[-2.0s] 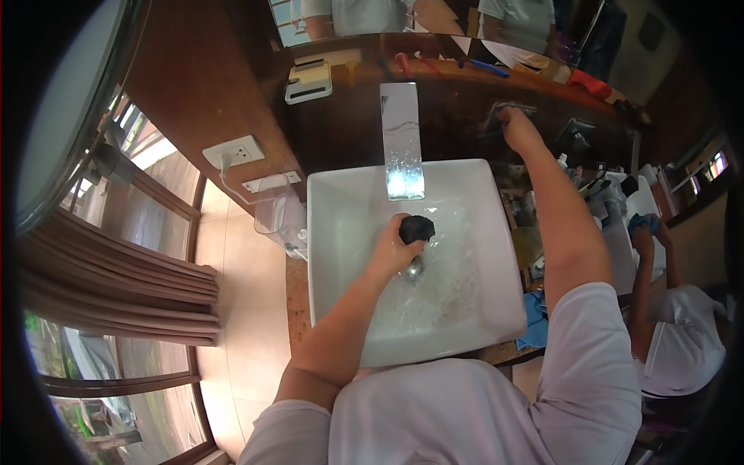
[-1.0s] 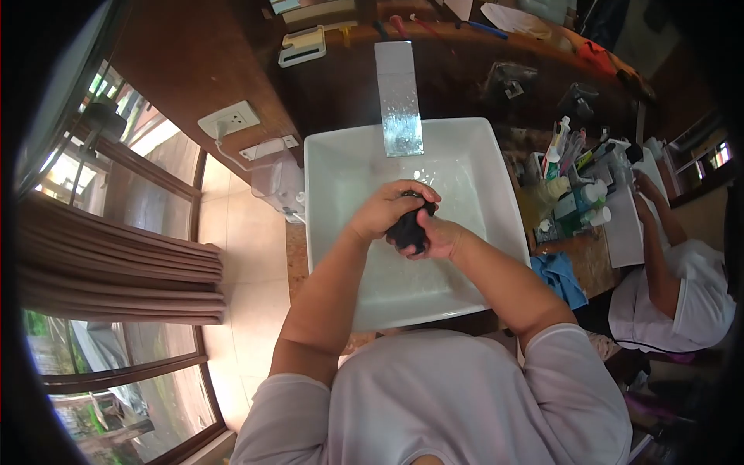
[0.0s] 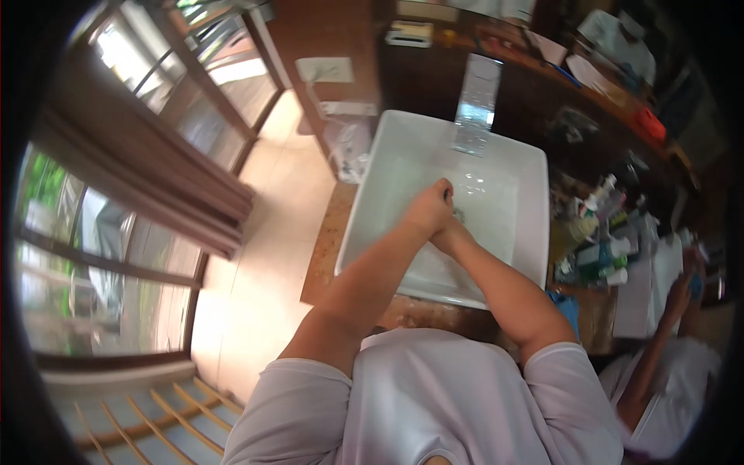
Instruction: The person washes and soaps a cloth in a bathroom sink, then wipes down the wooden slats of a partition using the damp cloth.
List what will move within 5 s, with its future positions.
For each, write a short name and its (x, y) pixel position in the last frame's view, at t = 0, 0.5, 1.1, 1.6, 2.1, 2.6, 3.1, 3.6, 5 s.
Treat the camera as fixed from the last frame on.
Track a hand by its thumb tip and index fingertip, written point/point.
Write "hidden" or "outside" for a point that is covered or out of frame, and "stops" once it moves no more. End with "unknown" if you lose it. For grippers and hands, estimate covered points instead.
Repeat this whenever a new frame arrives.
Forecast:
dark gray cloth: (445, 195) (429, 228) (231, 316) (145, 396) (148, 393) (126, 436) hidden hidden hidden
left hand: (447, 197)/(447, 193) (431, 245)/(428, 224) (218, 335)/(216, 324) (130, 381)/(130, 377) (148, 412)/(150, 414) (186, 460)/(180, 460) (186, 464)/(188, 464) (180, 454)/(184, 455) (192, 464)/(195, 461)
right hand: (419, 228)/(418, 216) (411, 247)/(407, 225) (247, 307)/(238, 291) (161, 355)/(158, 353) (167, 405)/(169, 405) (113, 428)/(121, 437) (146, 369)/(147, 369) (139, 380)/(141, 380) (139, 387)/(141, 387)

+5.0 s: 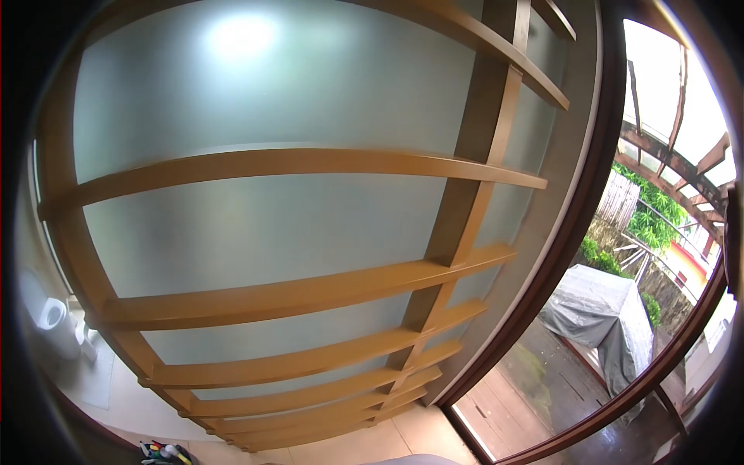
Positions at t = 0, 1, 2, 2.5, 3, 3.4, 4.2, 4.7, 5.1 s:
dark gray cloth: hidden hidden (417, 272) (439, 285) (440, 336) (554, 65) hidden hidden hidden
left hand: outside outside (454, 218)/(434, 214) (476, 295)/(468, 257) (189, 210)/(173, 181) (188, 183)/(162, 177) (167, 155)/(141, 192) (167, 172)/(137, 199) (144, 179)/(144, 177)
right hand: (456, 459)/(455, 450) outside (433, 297)/(435, 272) (470, 223)/(454, 200) (473, 308)/(470, 294) (552, 45)/(543, 30) unknown

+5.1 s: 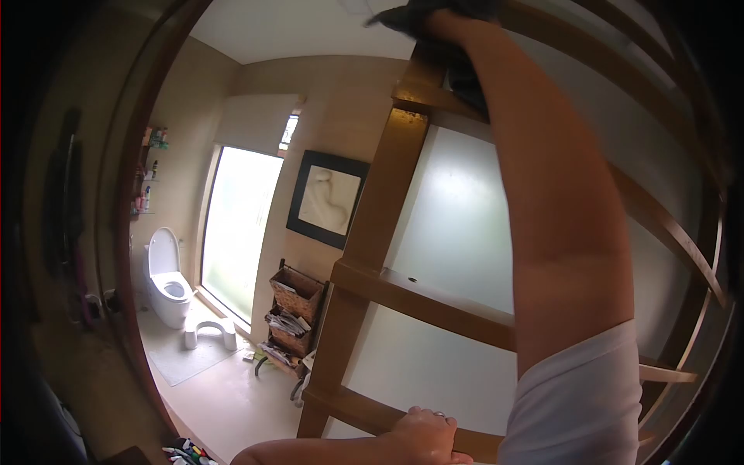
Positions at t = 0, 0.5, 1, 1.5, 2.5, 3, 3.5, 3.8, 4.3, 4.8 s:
dark gray cloth: (436, 29) (630, 156) (614, 176) (613, 187) (539, 57) (544, 45) hidden (681, 93) (365, 69) (425, 72)
left hand: (468, 462)/(446, 434) (469, 462)/(432, 435) (458, 455)/(432, 421) (506, 299)/(449, 302) (491, 339)/(447, 313) (485, 378)/(424, 328) (496, 372)/(419, 318) (500, 362)/(428, 308) (500, 352)/(450, 316) (497, 342)/(470, 311)
right hand: outside (645, 133)/(629, 125) (600, 183)/(599, 166) (599, 187)/(597, 178) (523, 32)/(509, 16) outside unknown

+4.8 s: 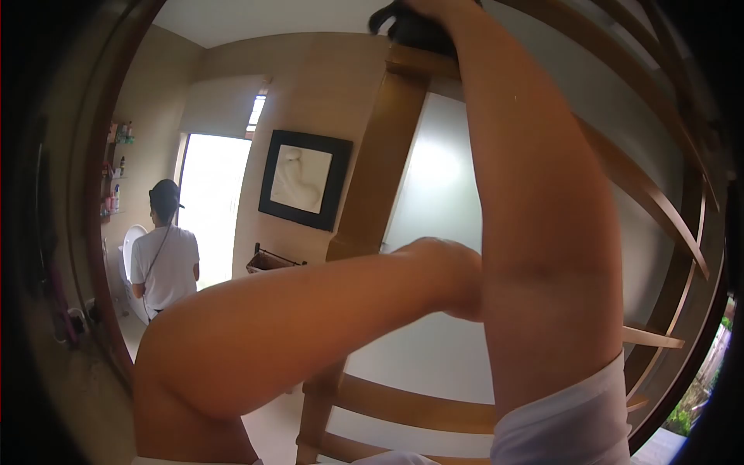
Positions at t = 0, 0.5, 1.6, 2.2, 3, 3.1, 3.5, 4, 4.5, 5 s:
dark gray cloth: (416, 28) (530, 77) (605, 202) (682, 257) (684, 268) (687, 268) (691, 224) (693, 178) (698, 189) (699, 256)
left hand: (509, 316)/(473, 284) (524, 328)/(465, 287) (509, 330)/(453, 308) (584, 312)/(528, 321) (616, 337)/(565, 328) (618, 339)/(569, 320) (619, 329)/(568, 310) (617, 325)/(568, 310) (618, 325)/(565, 311) (609, 324)/(572, 313)
right hand: outside/(423, 3) (491, 41)/(490, 40) (618, 188)/(627, 170) (686, 237)/(689, 223) (686, 244)/(687, 233) (689, 248)/(689, 237) (689, 216)/(686, 208) (691, 191)/(690, 190) (696, 193)/(696, 190) (701, 239)/(702, 226)

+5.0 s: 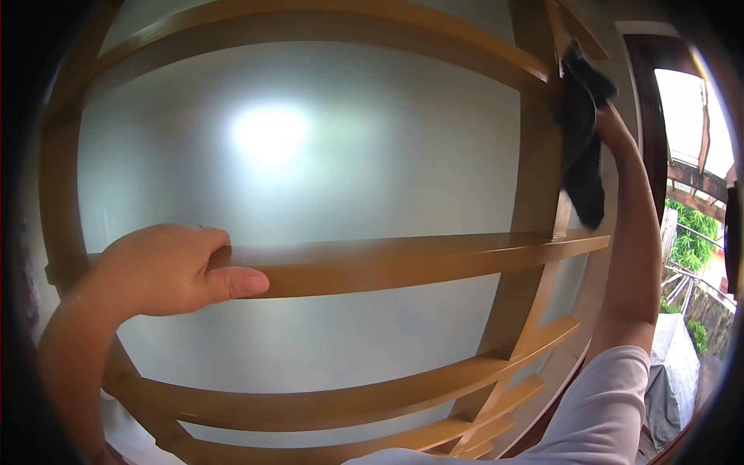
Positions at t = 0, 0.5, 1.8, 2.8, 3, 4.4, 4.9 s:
dark gray cloth: (581, 122) (588, 123) (630, 164) (581, 46) (587, 44) (606, 137) (556, 265)
left hand: (264, 285)/(203, 278) (251, 284)/(208, 274) (527, 221)/(466, 244) (536, 215)/(481, 247) (518, 213)/(457, 249) (535, 251)/(478, 278) (551, 243)/(501, 216)
right hand: (574, 98)/(571, 82) (581, 118)/(580, 100) (623, 126)/(621, 112) (567, 4)/outside (587, 24)/(584, 15) (597, 137)/(600, 117) (563, 219)/(558, 198)

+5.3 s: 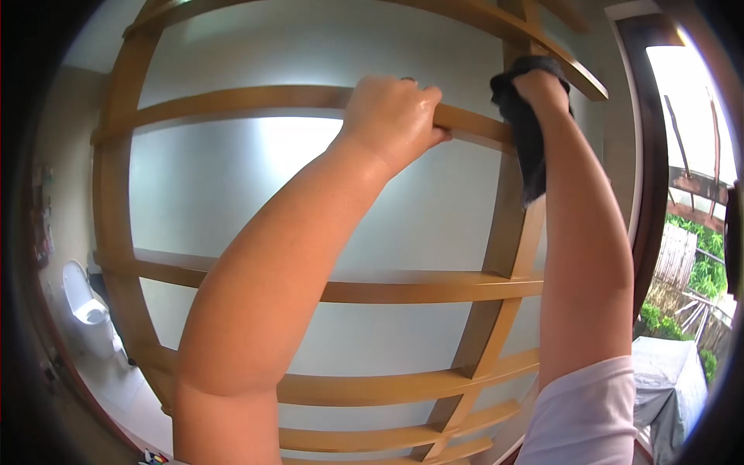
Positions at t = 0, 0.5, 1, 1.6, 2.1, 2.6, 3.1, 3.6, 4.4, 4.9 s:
dark gray cloth: (523, 110) (546, 142) (537, 127) (527, 110) (551, 147) (539, 127) (525, 106) (489, 61) (541, 118) (561, 166)
left hand: (442, 135)/(412, 111) (449, 135)/(408, 107) (447, 160)/(413, 131) (454, 132)/(411, 112) (453, 130)/(417, 100) unknown
right hand: (519, 74)/(520, 65) (535, 105)/(536, 88) (507, 77)/(514, 68) (512, 97)/(515, 94) (518, 85)/(525, 77) unknown

